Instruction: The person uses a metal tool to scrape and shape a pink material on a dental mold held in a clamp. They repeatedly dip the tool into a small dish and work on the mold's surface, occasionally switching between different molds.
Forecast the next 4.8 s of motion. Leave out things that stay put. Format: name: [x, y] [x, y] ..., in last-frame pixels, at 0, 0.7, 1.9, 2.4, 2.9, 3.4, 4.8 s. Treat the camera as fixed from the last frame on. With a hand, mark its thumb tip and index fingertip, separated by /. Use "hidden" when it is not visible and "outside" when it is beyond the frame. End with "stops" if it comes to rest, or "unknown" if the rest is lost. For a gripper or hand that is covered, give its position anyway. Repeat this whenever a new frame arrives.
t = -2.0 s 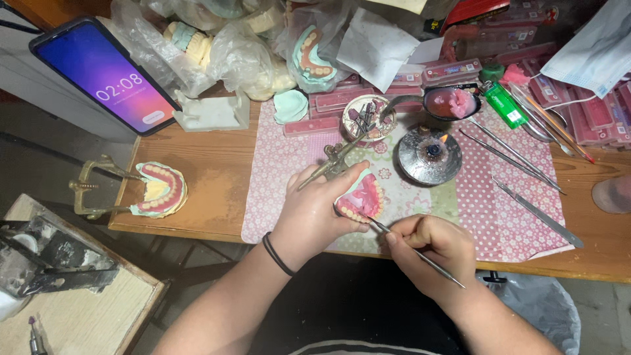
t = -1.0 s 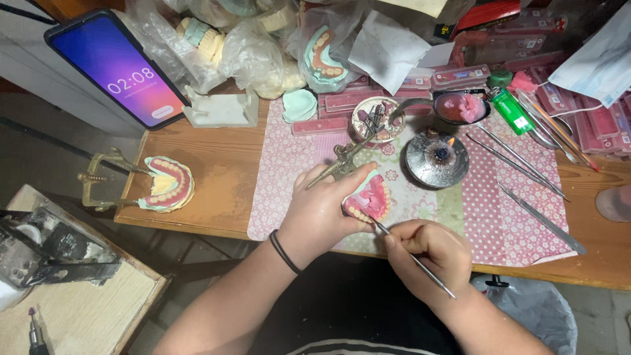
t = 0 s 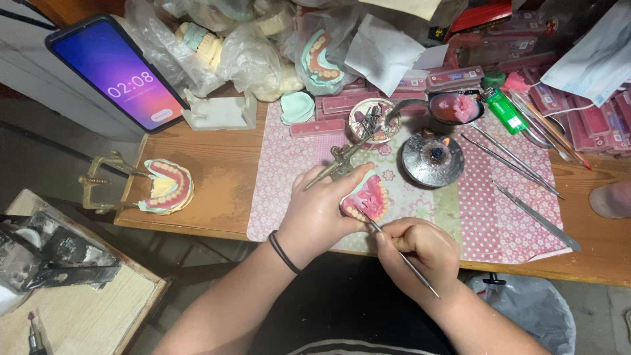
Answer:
metal wax carving tool: [404, 257] [403, 254] [449, 220] [439, 229] [445, 220] [425, 221] [435, 224]
left hand: [370, 229]/[370, 165] [369, 229]/[371, 166] [370, 233]/[369, 167] [370, 231]/[369, 169] [370, 234]/[370, 169] [371, 231]/[369, 168] [360, 233]/[376, 177]
right hand: [380, 233]/[402, 258] [377, 235]/[399, 255] [437, 216]/[425, 211] [428, 222]/[415, 217] [435, 217]/[424, 211] [410, 216]/[399, 210] [398, 214]/[422, 219]

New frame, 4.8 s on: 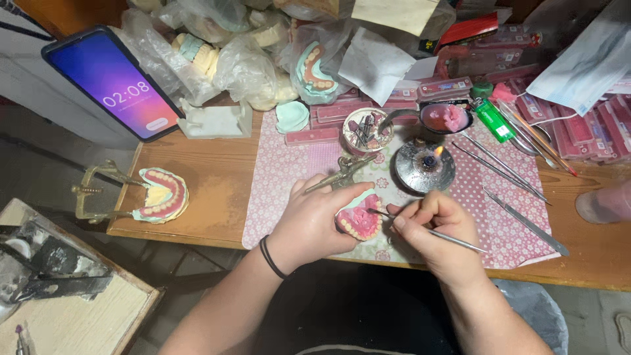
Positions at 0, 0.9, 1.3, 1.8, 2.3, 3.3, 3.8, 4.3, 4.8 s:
metal wax carving tool: [428, 231] [425, 228] [421, 209] [454, 241] [502, 119] [374, 225] [424, 210] [503, 101] [549, 89]
right hand: [392, 221]/[415, 226] [394, 219]/[412, 224] [385, 208]/[403, 202] [417, 211]/[449, 231] [466, 104]/[500, 116] [351, 229]/[360, 227] [379, 210]/[398, 216] [460, 106]/[500, 118] [493, 95]/[543, 96]

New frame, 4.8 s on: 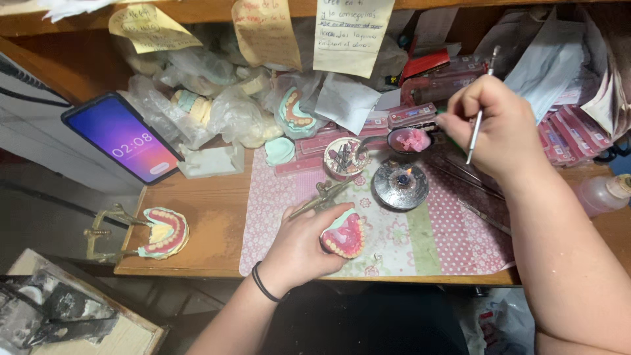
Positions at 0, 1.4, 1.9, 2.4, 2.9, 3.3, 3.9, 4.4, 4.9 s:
pink wax denture mold in brass clamp: [342, 235] [349, 160] [352, 165] [356, 172] [347, 160] [351, 163] [355, 168] stops
metal wax carving tool: [480, 110] [483, 200] [453, 181] [452, 177] [454, 177] [468, 178] [464, 177] [457, 177] [454, 178]
left hand: [340, 257]/[352, 208] [358, 191]/[354, 125] [365, 196]/[361, 131] [362, 198]/[367, 138] [352, 187]/[351, 123] [356, 191]/[355, 125] [360, 193]/[361, 131] [363, 193]/[360, 133] [364, 198]/[364, 137]
right hand: [440, 119]/[476, 117] [462, 180]/[455, 161] [440, 172]/[433, 170] [448, 173]/[439, 168] [454, 169]/[440, 167] [460, 168]/[446, 166] stops

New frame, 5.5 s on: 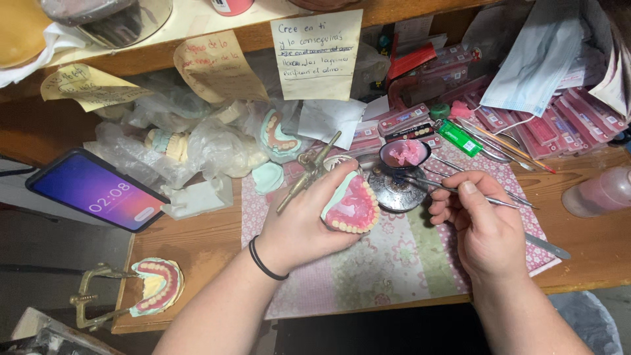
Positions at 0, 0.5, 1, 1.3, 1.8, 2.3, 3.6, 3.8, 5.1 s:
metal wax carving tool: [460, 192] [462, 193] [462, 194] [462, 194] [461, 193] [462, 194] [438, 220] [438, 221] [432, 227]
right hand: [463, 184]/[448, 185] [464, 184]/[449, 185] [463, 185]/[449, 185] [464, 185]/[449, 185] [463, 185]/[448, 186] [463, 185]/[448, 187] [445, 223]/[428, 219] [443, 224]/[428, 220] [435, 233]/[421, 228]

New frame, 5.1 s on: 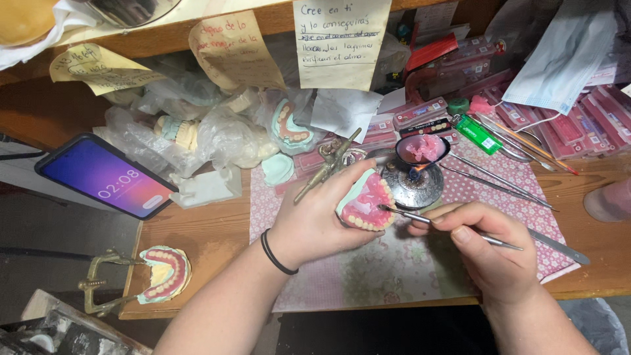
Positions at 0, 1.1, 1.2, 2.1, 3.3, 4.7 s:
metal wax carving tool: [451, 227] [489, 211] [482, 196] stops
left hand: [378, 230]/[375, 162] [375, 228]/[365, 155] [376, 227]/[366, 153] [373, 223]/[369, 149] [373, 222]/[365, 154] [377, 225]/[366, 157]
right hand: [455, 234]/[439, 228] [489, 203]/[469, 202] [480, 187]/[465, 186] stops

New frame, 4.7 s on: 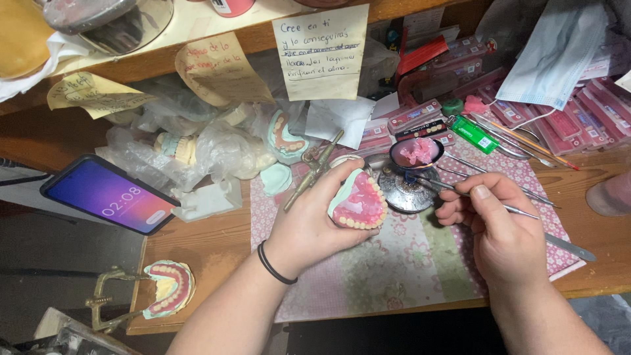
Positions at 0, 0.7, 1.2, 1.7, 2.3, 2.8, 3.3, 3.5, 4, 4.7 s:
metal wax carving tool: [478, 198] [479, 198] [455, 236] [448, 235] [450, 234] [449, 227] [451, 240] [454, 235] [457, 228] [459, 227]
left hand: [372, 231]/[358, 163] [372, 232]/[359, 163] [376, 235]/[362, 164] [374, 234]/[360, 164] [371, 234]/[363, 164] [367, 234]/[363, 165] [372, 234]/[363, 165] [372, 235]/[365, 166] [369, 239]/[367, 167] [372, 240]/[369, 170]
right hand: [475, 187]/[461, 190] [475, 187]/[462, 190] [458, 241]/[437, 234] [453, 240]/[434, 233] [456, 239]/[436, 233] [453, 236]/[434, 222] [456, 242]/[438, 235] [456, 239]/[440, 233] [466, 237]/[444, 225] [458, 234]/[445, 228]

